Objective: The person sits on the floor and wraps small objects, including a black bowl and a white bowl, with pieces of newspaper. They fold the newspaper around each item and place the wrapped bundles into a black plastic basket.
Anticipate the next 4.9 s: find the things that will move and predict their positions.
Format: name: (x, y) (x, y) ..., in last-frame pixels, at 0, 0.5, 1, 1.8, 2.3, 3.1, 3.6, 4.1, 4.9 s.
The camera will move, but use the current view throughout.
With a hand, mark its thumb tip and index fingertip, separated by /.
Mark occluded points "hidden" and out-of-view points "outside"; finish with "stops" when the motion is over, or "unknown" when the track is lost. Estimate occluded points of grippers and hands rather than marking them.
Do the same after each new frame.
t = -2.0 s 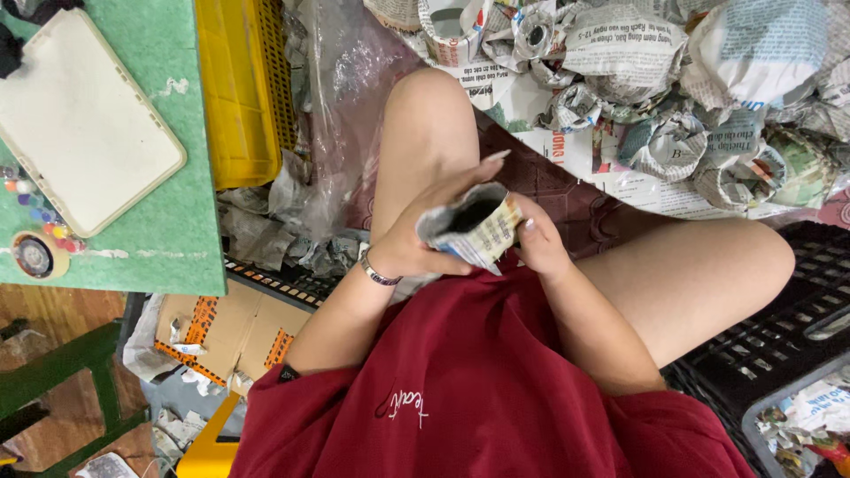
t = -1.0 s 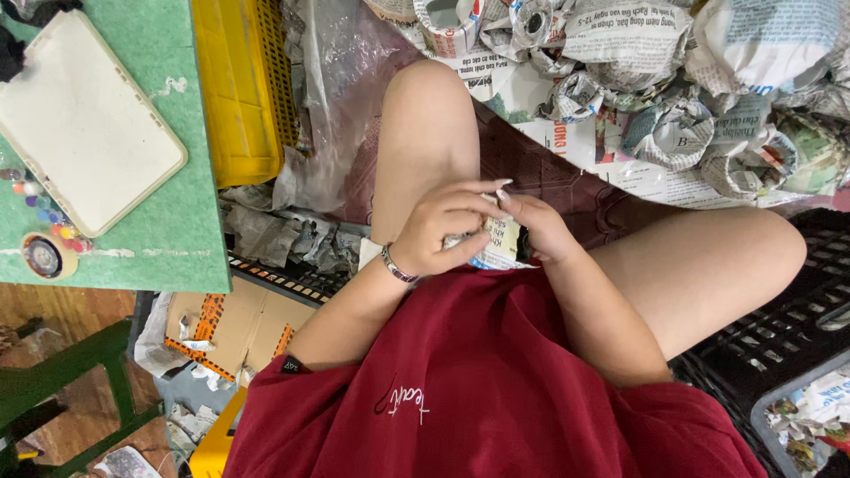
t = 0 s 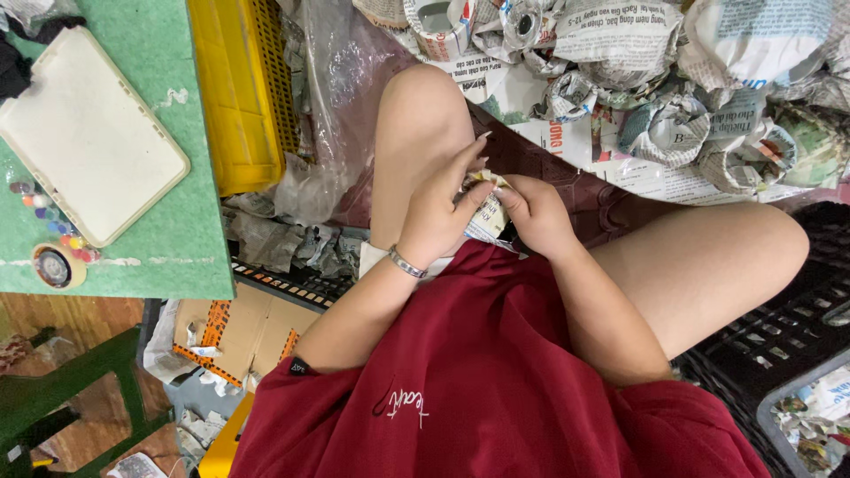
black bowl wrapped in newspaper: (487, 212) (489, 209) (491, 208) (470, 209) (491, 211) (485, 193) (489, 187) (476, 187) (500, 187)
left hand: (485, 188)/(485, 143) (482, 178)/(486, 163) (485, 179)/(490, 160) (467, 209)/(459, 193) (463, 179)/(467, 186) (454, 169)/(459, 181) (448, 166)/(454, 176) (443, 164)/(453, 172) (504, 214)/(472, 182)
right hand: (499, 190)/(495, 183) (489, 206)/(489, 185) (490, 204)/(491, 184) (471, 208)/(468, 196) (543, 190)/(501, 187) (499, 214)/(502, 206) (495, 208)/(501, 203) (473, 240)/(496, 194) (507, 209)/(521, 210)

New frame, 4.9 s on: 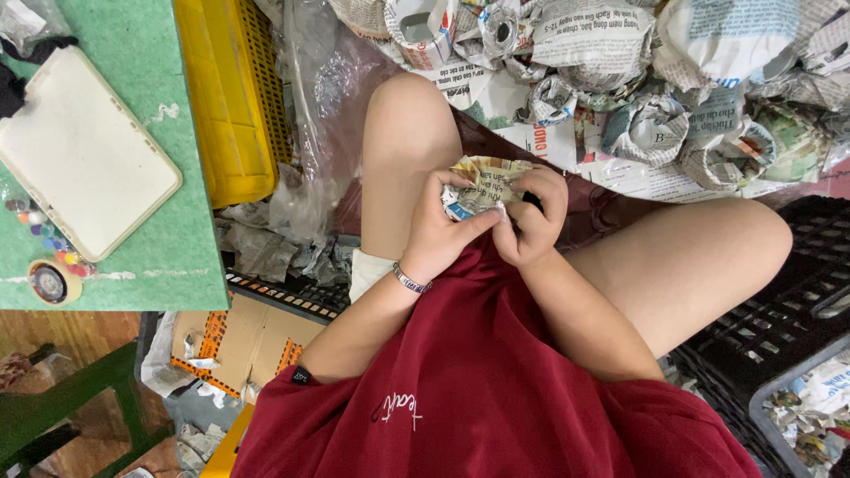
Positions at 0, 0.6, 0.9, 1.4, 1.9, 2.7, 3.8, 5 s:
black bowl wrapped in newspaper: (489, 189) (406, 191) (415, 168) (398, 161) (395, 153) (403, 157) (412, 166) (470, 197)
left hand: (494, 215)/(462, 185) (417, 206)/(385, 189) (415, 190)/(385, 169) (381, 173)/(369, 143) (381, 165)/(370, 135) (384, 166)/(372, 137) (395, 180)/(380, 149) (460, 217)/(437, 183)
right hand: (496, 210)/(510, 211) (421, 240)/(437, 186) (511, 195)/(544, 137) outside outside outside outside (588, 180)/(603, 167)

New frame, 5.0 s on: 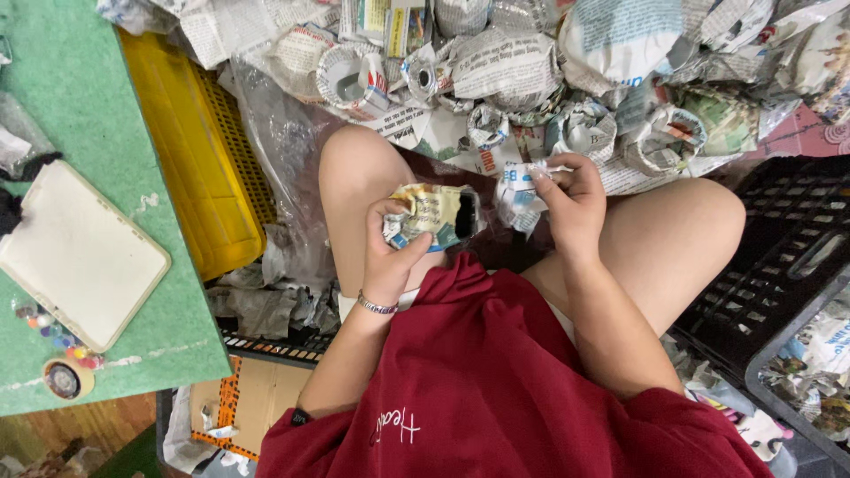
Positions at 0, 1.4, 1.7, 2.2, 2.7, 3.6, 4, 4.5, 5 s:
black bowl wrapped in newspaper: (433, 216) (384, 183) (383, 181) (378, 182) (379, 184) (381, 180) (379, 179) (383, 179) (462, 197)
torn newspaper sheet with red headline: hidden outside outside outside outside outside (841, 389) outside outside
bunch of crumpled newspaper scraps: hidden outside (847, 307) outside outside stops
left hand: (427, 237)/(400, 210) (373, 203)/(358, 174) (370, 203)/(355, 174) (367, 203)/(350, 173) (368, 203)/(353, 176) (367, 199)/(354, 172) (365, 200)/(351, 169) (368, 201)/(355, 170) (452, 220)/(430, 185)
right hand: (540, 177)/(550, 163) (782, 305)/(820, 288) (785, 321)/(791, 307) outside (778, 306)/(795, 287) (828, 376)/outside (761, 373)/(788, 362) outside (794, 294)/(806, 311)

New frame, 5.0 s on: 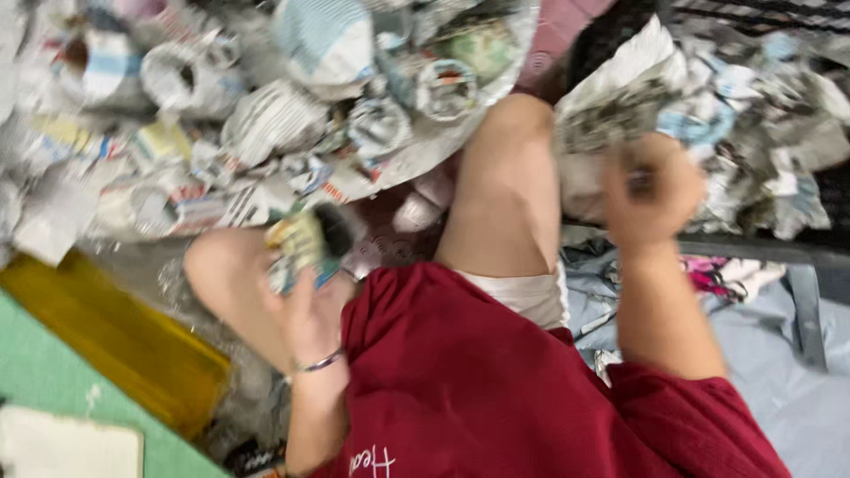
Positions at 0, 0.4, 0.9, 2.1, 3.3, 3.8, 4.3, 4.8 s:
black bowl wrapped in newspaper: (307, 246) (350, 238) (361, 254) (396, 258) (399, 268) (407, 281) (401, 272) (408, 285)
torn newspaper sheet with red headline: (618, 106) (383, 267) (310, 222) (374, 279) (368, 256) (370, 283) (362, 274) (364, 291)
left hand: (307, 271)/(275, 253) (367, 253)/(319, 253) (381, 251)/(337, 244) (399, 256)/(368, 215) (377, 256)/(361, 240) (389, 267)/(379, 250) (395, 263)/(378, 227) (388, 256)/(392, 244)
right hand: (616, 152)/(630, 161) (443, 191)/(454, 198) (425, 236)/(413, 207) (421, 257)/(414, 237) (410, 229)/(405, 197) (417, 253)/(393, 239) (405, 278)/(396, 239) (411, 278)/(401, 261)

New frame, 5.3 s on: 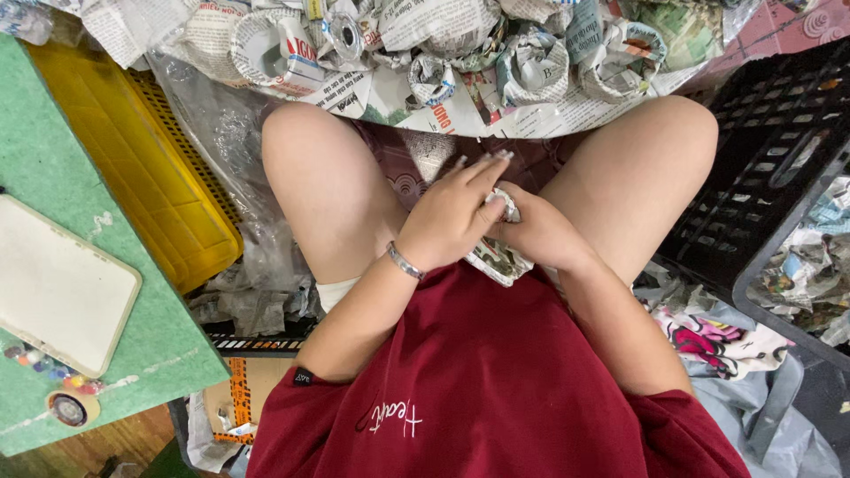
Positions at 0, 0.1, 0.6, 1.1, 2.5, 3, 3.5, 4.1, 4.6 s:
black bowl wrapped in newspaper: (497, 246) (492, 243) (496, 245) (477, 243) (436, 208) (444, 201) (434, 200) outside outside
torn newspaper sheet with red headline: (501, 239) (496, 236) (500, 239) (480, 237) (439, 199) (450, 189) (436, 189) outside outside
left hand: (497, 198)/(508, 162) (494, 189)/(512, 169) (485, 179)/(489, 133) (491, 202)/(506, 168) (419, 168)/(430, 158) (434, 171)/(441, 155) (406, 173)/(419, 151) (427, 148)/(434, 119) (392, 91)/(429, 86)
right hand: (484, 229)/(483, 190) (482, 231)/(486, 191) (495, 206)/(485, 196) (486, 208)/(488, 183) (442, 180)/(446, 162) (452, 166)/(448, 154) (440, 171)/(435, 157) outside outside

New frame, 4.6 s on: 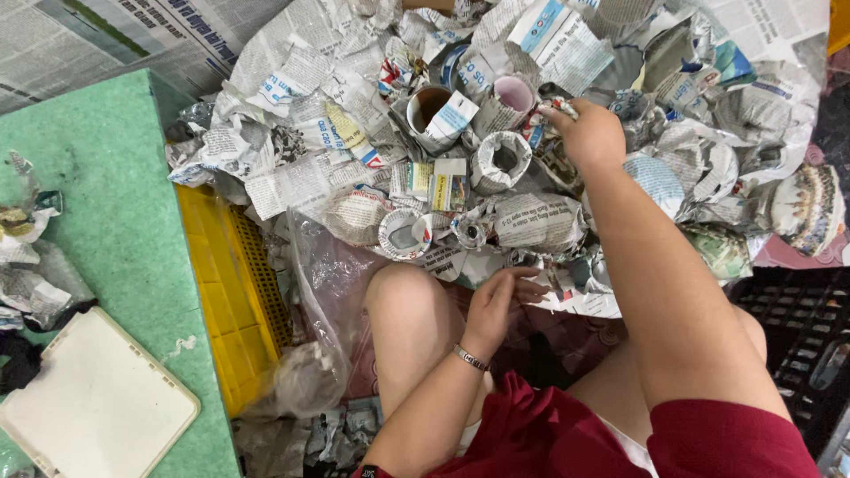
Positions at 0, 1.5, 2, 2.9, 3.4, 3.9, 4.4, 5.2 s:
black bowl wrapped in newspaper: (555, 143) (570, 131) (570, 131) (570, 131) (570, 131) (570, 131) hidden hidden
black plastic basket: (804, 352) (804, 352) (804, 352) (804, 352) (804, 352) outside outside outside
bunch of crumpled newspaper scraps: hidden hidden hidden outside outside outside outside (814, 439)
left hand: (509, 276)/(534, 273) (515, 271)/(533, 270) (521, 274)/(535, 269) (500, 291)/(510, 279) (681, 414)/(703, 392) (740, 465)/(736, 453) (691, 468)/(713, 457) (693, 464)/(718, 456)
right hand: (546, 114)/(568, 109) (569, 109)/(595, 117) (670, 111)/(681, 97) (770, 423)/(780, 415) (692, 399)/(691, 395) (707, 391)/(704, 376) (730, 389)/(741, 361) (845, 434)/outside

